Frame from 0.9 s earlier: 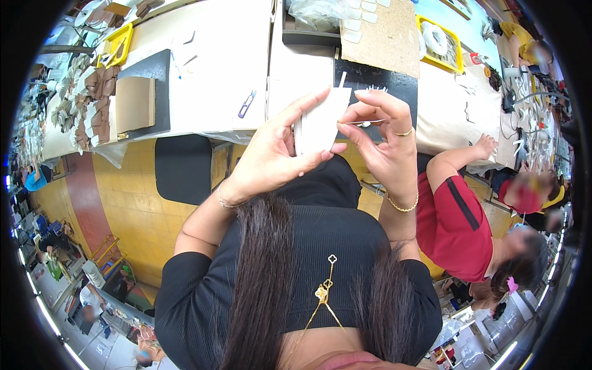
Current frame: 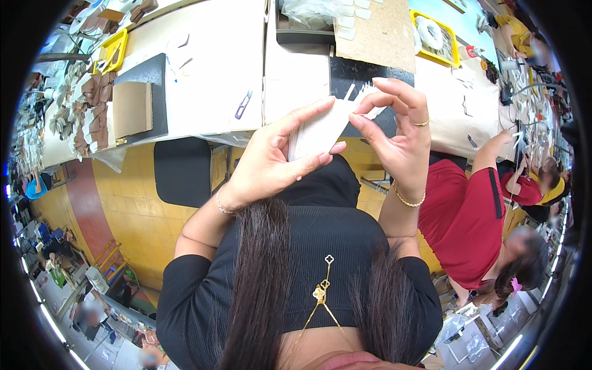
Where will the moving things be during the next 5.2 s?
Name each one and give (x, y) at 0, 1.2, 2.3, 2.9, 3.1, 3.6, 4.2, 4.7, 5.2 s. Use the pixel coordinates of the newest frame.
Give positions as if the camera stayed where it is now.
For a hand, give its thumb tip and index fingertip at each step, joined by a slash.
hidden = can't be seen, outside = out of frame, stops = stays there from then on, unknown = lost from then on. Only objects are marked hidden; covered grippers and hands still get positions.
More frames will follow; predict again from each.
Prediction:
small stack of white tapered pieces with a thin strip: (319, 129) (324, 142) (304, 123) (320, 126) (317, 125) (317, 118) (309, 123) (315, 107) (358, 105)
left hand: (328, 156)/(331, 101) (328, 172)/(332, 114) (290, 111)/(300, 93) (281, 106)/(320, 100) (281, 107)/(318, 101) (287, 109)/(313, 99) (283, 111)/(308, 106) (304, 103)/(312, 100) (353, 100)/(345, 97)
right hand: (353, 121)/(375, 80) (366, 126)/(389, 62) (407, 97)/(430, 79) (379, 87)/(366, 81) (355, 108)/(359, 96) (327, 132)/(336, 120) (316, 134)/(326, 127) (336, 144)/(343, 143) (367, 138)/(372, 136)

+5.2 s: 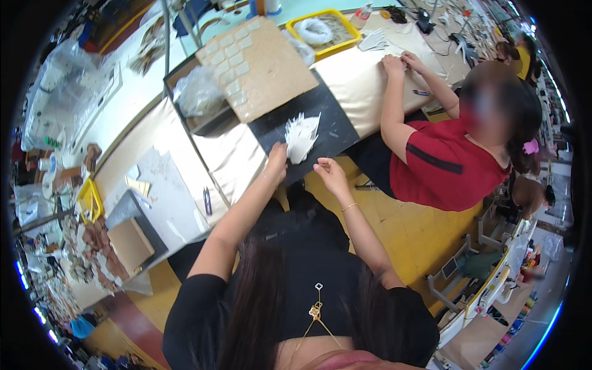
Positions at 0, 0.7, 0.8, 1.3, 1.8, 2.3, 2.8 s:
bunch of white pieces with thin strips: (303, 136) (300, 127) (299, 129) (308, 137) (347, 85) (341, 66) (344, 63)
left hand: (286, 141)/(282, 141) (288, 138)/(295, 145) (289, 138)/(296, 145) (281, 146)/(287, 151) (277, 162)/(282, 163) (276, 169)/(280, 171) (285, 161)/(282, 163)
right hand: (314, 165)/(319, 159) (296, 143)/(309, 134) (300, 145)/(310, 131) (305, 151)/(310, 135) (347, 79)/(345, 77) (339, 71)/(359, 75) (306, 157)/(310, 142)

